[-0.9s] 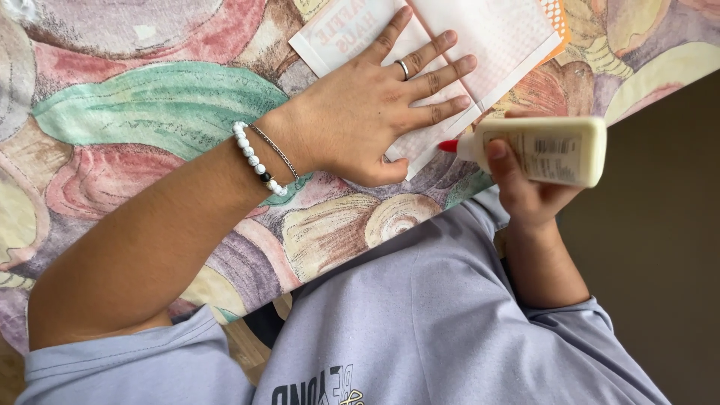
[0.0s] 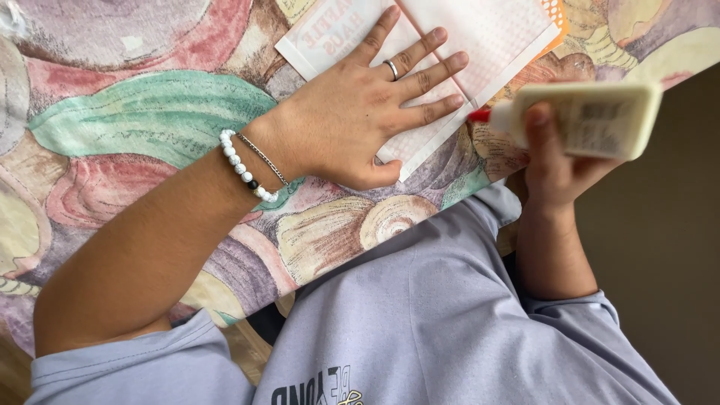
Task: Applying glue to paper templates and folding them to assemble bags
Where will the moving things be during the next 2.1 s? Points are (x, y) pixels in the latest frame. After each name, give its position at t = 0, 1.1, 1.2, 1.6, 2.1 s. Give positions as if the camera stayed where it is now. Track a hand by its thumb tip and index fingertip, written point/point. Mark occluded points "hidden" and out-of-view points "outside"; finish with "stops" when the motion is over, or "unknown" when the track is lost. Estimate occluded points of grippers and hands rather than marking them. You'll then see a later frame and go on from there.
white glue bottle with red tip: (574, 119) (653, 148) (611, 165) (536, 185) (569, 179)
white paper template with pink print: (446, 56) (483, 57) (489, 58) (480, 66) (483, 64)
left hand: (398, 169)/(465, 100) (506, 103)/(537, 41) (503, 121)/(537, 71) (459, 163)/(493, 111) (450, 161)/(492, 112)
right hand: (541, 105)/(614, 84) (617, 135)/(646, 119) (570, 150)/(611, 136) (493, 173)/(517, 157) (529, 158)/(556, 147)

